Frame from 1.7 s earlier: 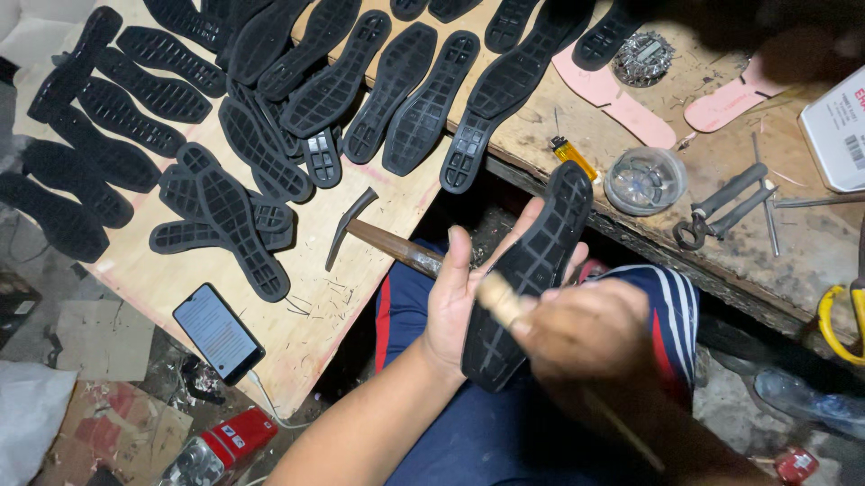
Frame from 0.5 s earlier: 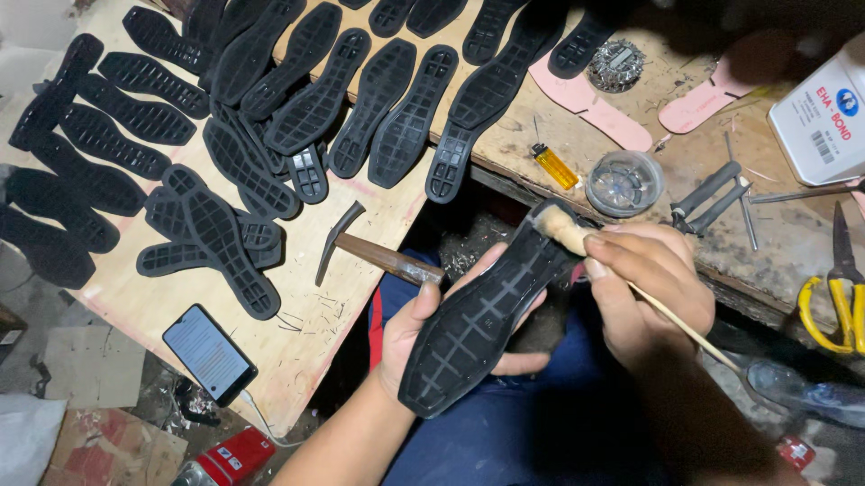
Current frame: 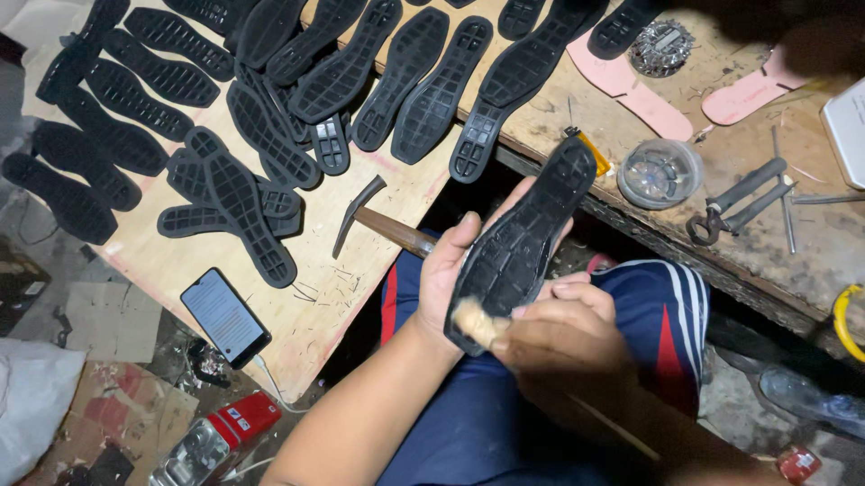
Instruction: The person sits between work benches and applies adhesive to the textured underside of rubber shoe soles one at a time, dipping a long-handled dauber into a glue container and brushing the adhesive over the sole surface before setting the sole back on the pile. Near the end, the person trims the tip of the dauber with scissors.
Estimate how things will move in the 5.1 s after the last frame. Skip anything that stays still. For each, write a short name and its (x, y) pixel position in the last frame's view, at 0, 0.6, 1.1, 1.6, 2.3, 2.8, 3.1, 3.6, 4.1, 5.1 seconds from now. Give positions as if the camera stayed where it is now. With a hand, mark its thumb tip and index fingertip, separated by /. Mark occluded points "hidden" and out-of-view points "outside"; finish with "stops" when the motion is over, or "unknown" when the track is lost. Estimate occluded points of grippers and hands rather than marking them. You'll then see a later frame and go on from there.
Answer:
black rubber shoe sole: (520, 246) (521, 232) (519, 253) (502, 276) (479, 314) (460, 323) (464, 316) (480, 267) (475, 209) (494, 275)
long-handled wooden glue dauber: (543, 370) (538, 348) (598, 280) (557, 341) (614, 277) (651, 268) (653, 268) (579, 329) (557, 364) (550, 340)
left hand: (471, 214)/(535, 182) (476, 209)/(532, 172) (441, 207)/(539, 180) (427, 216)/(535, 195) (430, 320)/(518, 238) (406, 316)/(496, 244) (408, 308)/(495, 235) (423, 257)/(495, 187) (434, 190)/(479, 122) (452, 254)/(501, 194)
right hand: (527, 338)/(521, 333) (507, 329)/(501, 325) (554, 261)/(562, 247) (522, 324)/(523, 302) (599, 248)/(608, 231) (631, 264)/(626, 246) (625, 271)/(620, 252) (551, 338)/(546, 318) (535, 361)/(532, 344) (518, 331)/(512, 317)

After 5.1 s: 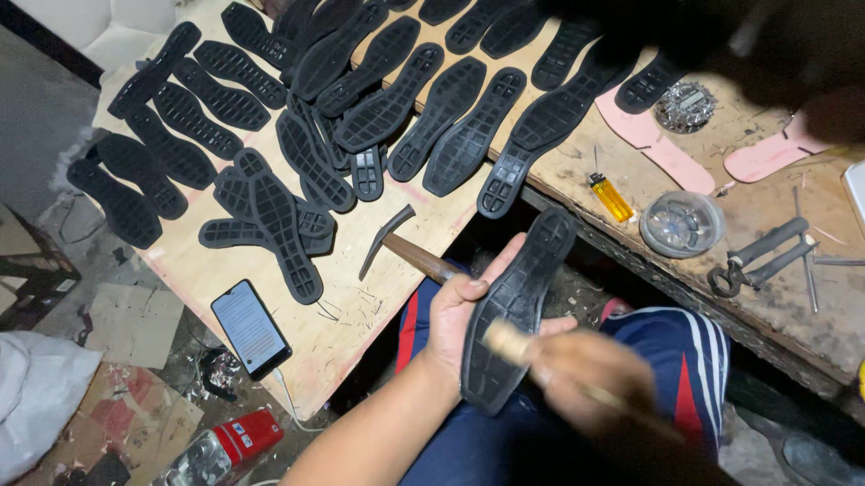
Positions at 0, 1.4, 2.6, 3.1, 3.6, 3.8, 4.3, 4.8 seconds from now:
black rubber shoe sole: (518, 308) (491, 79) (552, 57) (558, 78) stops
long-handled wooden glue dauber: (568, 378) (640, 352) (636, 352) (605, 358) (579, 350) (581, 360) (578, 368) (571, 364)
left hand: (476, 284)/(527, 232) (488, 11)/outside (520, 105)/(498, 59) (580, 323)/(600, 341) (579, 361)/(587, 341) (582, 376)/(589, 354) (584, 385)/(585, 360) (588, 386)/(588, 363)
right hand: (536, 366)/(530, 352) (621, 347)/(615, 335) (616, 343)/(609, 332) (588, 346)/(598, 324) (602, 390)/(622, 388) (633, 400)/(634, 403) (635, 406)/(645, 385) (639, 390)/(641, 389)

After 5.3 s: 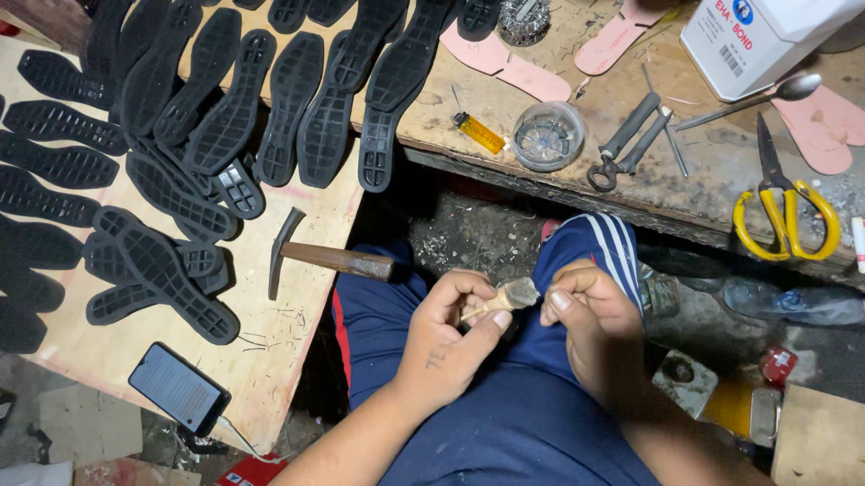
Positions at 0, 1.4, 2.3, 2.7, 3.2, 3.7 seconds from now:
long-handled wooden glue dauber: (484, 308) (465, 302) (450, 299) (459, 313) stops
yellow-handled scissors: (780, 190) (568, 312) (575, 330) (533, 330) (529, 335) (539, 335)
left hand: (503, 320)/(491, 298) (487, 313)/(468, 287) (470, 305)/(453, 287) (484, 319)/(469, 296) (479, 329)/(478, 307) (473, 323)/(472, 298)
right hand: (556, 297)/(555, 296) (556, 357)/(565, 318) (559, 370)/(553, 347) (520, 378)/(545, 316) (515, 373)/(536, 325) (523, 375)/(531, 321)

